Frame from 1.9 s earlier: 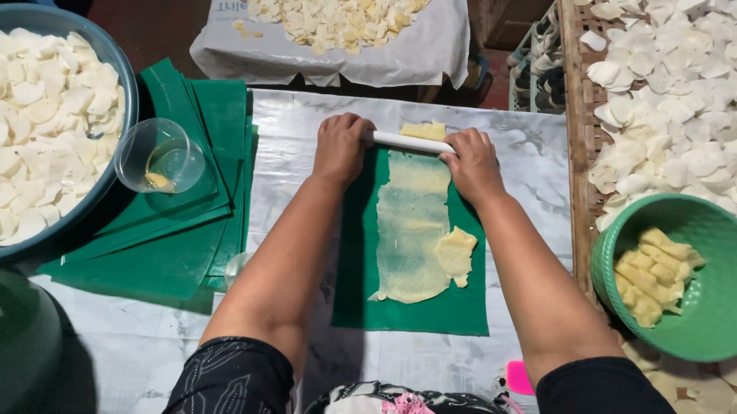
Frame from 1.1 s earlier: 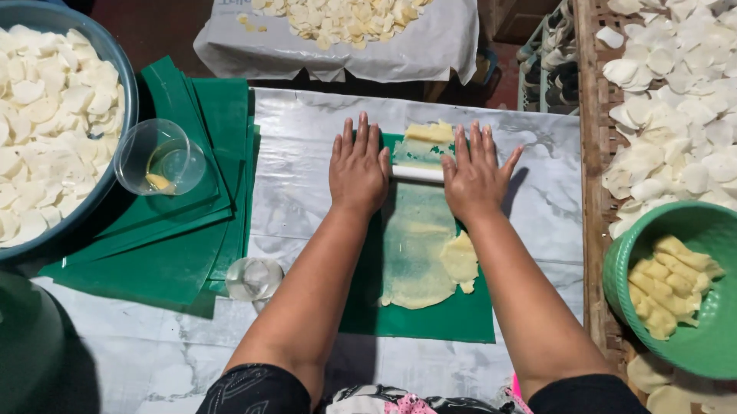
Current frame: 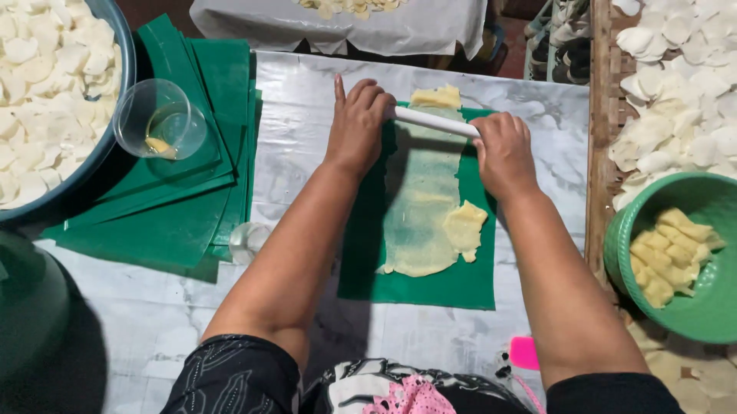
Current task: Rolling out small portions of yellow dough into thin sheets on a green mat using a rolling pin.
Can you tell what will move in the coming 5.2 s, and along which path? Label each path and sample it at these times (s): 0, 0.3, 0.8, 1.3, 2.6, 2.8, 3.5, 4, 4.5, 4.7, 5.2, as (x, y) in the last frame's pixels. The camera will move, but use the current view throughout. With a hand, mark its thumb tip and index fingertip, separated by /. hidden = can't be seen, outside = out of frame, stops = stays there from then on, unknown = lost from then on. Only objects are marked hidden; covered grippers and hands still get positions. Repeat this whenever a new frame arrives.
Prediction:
white rolling pin: (433, 122) (439, 234) (448, 219) (440, 232) (454, 297) (454, 275) (451, 209) (442, 241) (454, 204) (455, 203) (451, 197)
left hand: (387, 112)/(391, 104) (393, 229)/(405, 213) (423, 183)/(406, 149) (408, 222)/(391, 192) (408, 299)/(416, 288) (424, 298)/(412, 259) (436, 171)/(411, 138) (411, 246)/(415, 217) (432, 215)/(429, 177) (432, 212)/(427, 175) (430, 203)/(418, 164)
right hand: (473, 143)/(471, 125) (486, 248)/(479, 224) (472, 182)/(499, 154) (473, 217)/(496, 192) (500, 305)/(492, 287) (466, 297)/(504, 260) (468, 167)/(502, 136) (479, 260)/(475, 239) (482, 223)/(503, 189) (477, 213)/(506, 183) (470, 207)/(504, 174)

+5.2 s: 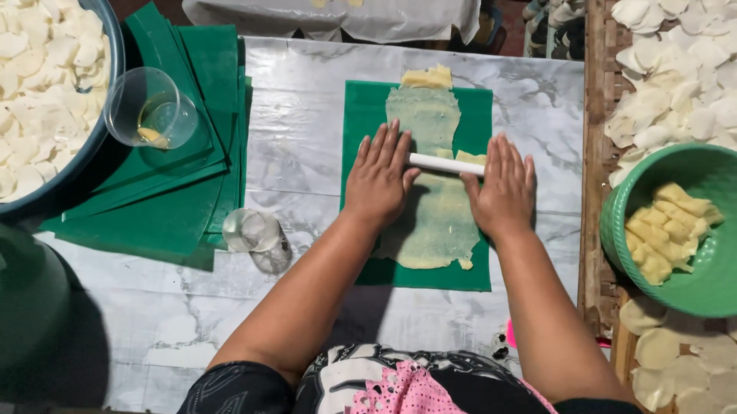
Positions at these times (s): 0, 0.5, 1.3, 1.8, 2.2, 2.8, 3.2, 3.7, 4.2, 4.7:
white rolling pin: (441, 164) (435, 153) (420, 216) (423, 232) (416, 246) (420, 289) (431, 304) (434, 310) (431, 310) (437, 319)
small piece of yellow dough: hidden hidden hidden hidden hidden hidden hidden hidden (689, 191) (684, 210)
left hand: (420, 170)/(408, 132) (398, 147)/(387, 140) (388, 188)/(380, 152) (385, 184)/(372, 146) (382, 227)/(376, 191) (369, 301)/(386, 279) (371, 304)/(384, 288) (369, 310)/(385, 291) (378, 317)/(385, 290) (615, 253)/(662, 230)
right hand: (460, 175)/(493, 140) (472, 172)/(476, 157) (446, 191)/(457, 160) (461, 200)/(482, 171) (449, 230)/(456, 198) (455, 315)/(460, 286) (683, 187)/(690, 177) (672, 172)/(670, 174) (710, 192)/(729, 155) (685, 211)/(699, 201)

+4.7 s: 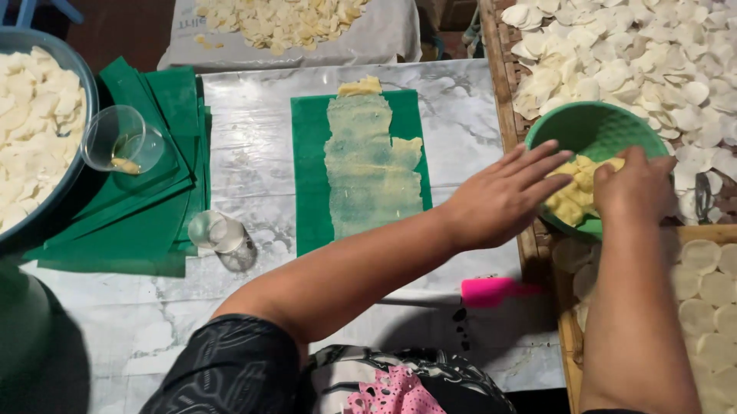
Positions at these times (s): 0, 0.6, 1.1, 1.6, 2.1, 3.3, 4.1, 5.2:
white rolling pin: (393, 291) (398, 298) (398, 298) (398, 298) (398, 298) (397, 308) (374, 213) (367, 207)
small clear drinking glass: (215, 231) (215, 231) (215, 231) (215, 231) (215, 231) (215, 231) (208, 229) (177, 205)
small piece of yellow dough: (610, 168) (615, 192) (670, 190) (642, 222) (382, 238) hidden (360, 209) (360, 209)
left hand: (537, 205)/(570, 176) (601, 191)/(626, 155) (612, 182)/(620, 176) (624, 177)/(639, 172) (354, 258)/(356, 238) (365, 184)/(333, 147) (249, 237)/(234, 211) (311, 184)/(298, 157)
right hand: (610, 168)/(622, 159) (612, 182)/(617, 172) (670, 182)/(680, 170) (668, 200)/(686, 197) (380, 256)/(380, 220) (398, 313)/(400, 300) (379, 220)/(369, 205) (363, 207)/(393, 196)

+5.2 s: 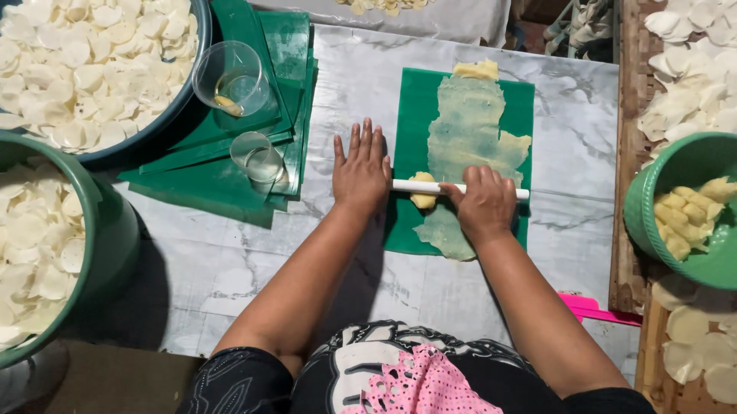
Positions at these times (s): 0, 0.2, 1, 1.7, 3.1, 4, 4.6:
white rolling pin: (449, 190) (448, 198) (440, 187) (436, 190) (449, 221) (430, 202) (429, 216)
left hand: (389, 158)/(379, 128) (405, 176)/(396, 144) (401, 166)/(388, 138) (397, 163)/(383, 135) (398, 208)/(393, 188) (389, 192)/(379, 160) (383, 217)/(381, 188)
right hand: (439, 189)/(469, 184) (439, 203)/(458, 184) (442, 194)/(453, 167) (435, 184)/(455, 150) (462, 228)/(455, 210) (431, 209)/(453, 176) (445, 231)/(447, 204)

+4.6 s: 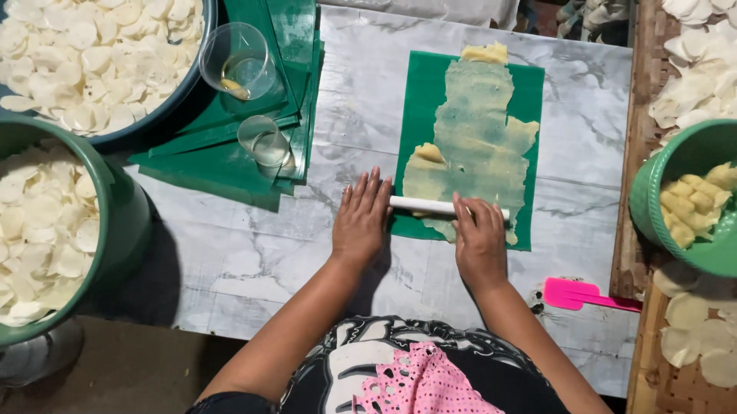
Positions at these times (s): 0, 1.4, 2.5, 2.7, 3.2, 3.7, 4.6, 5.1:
white rolling pin: (438, 207) (431, 193) (438, 206) (446, 155) (447, 160) (435, 160) (428, 179) (428, 149)
left hand: (391, 208)/(390, 179) (399, 158)/(388, 130) (397, 191)/(389, 164) (405, 129)/(400, 104) (400, 136)/(394, 98) (397, 146)/(386, 114) (391, 175)/(381, 143) (395, 117)/(383, 87)
right hand: (453, 222)/(455, 194) (451, 167)/(469, 142) (452, 219)/(450, 200) (467, 170)/(467, 146) (459, 175)/(460, 150) (448, 172)/(467, 138) (435, 204)/(461, 169) (442, 130)/(477, 98)

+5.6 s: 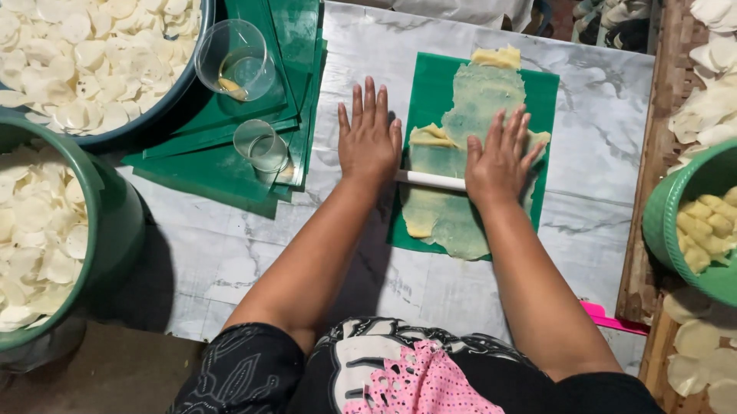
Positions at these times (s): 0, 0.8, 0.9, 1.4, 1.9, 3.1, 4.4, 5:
white rolling pin: (435, 181) (432, 220) (428, 227) (438, 190) (435, 200) (438, 189) (441, 203) (437, 202)
left hand: (400, 122)/(383, 88) (379, 227)/(383, 193) (376, 230)/(383, 201) (409, 160)/(401, 131) (408, 150)/(391, 121) (402, 179)/(388, 145) (398, 204)/(386, 174) (404, 182)/(400, 150)
right hand: (470, 137)/(501, 112) (450, 246)/(466, 213) (457, 253)/(465, 223) (456, 181)/(480, 152) (455, 164)/(473, 137) (458, 193)/(477, 161) (446, 236)/(451, 208) (450, 210)/(472, 173)

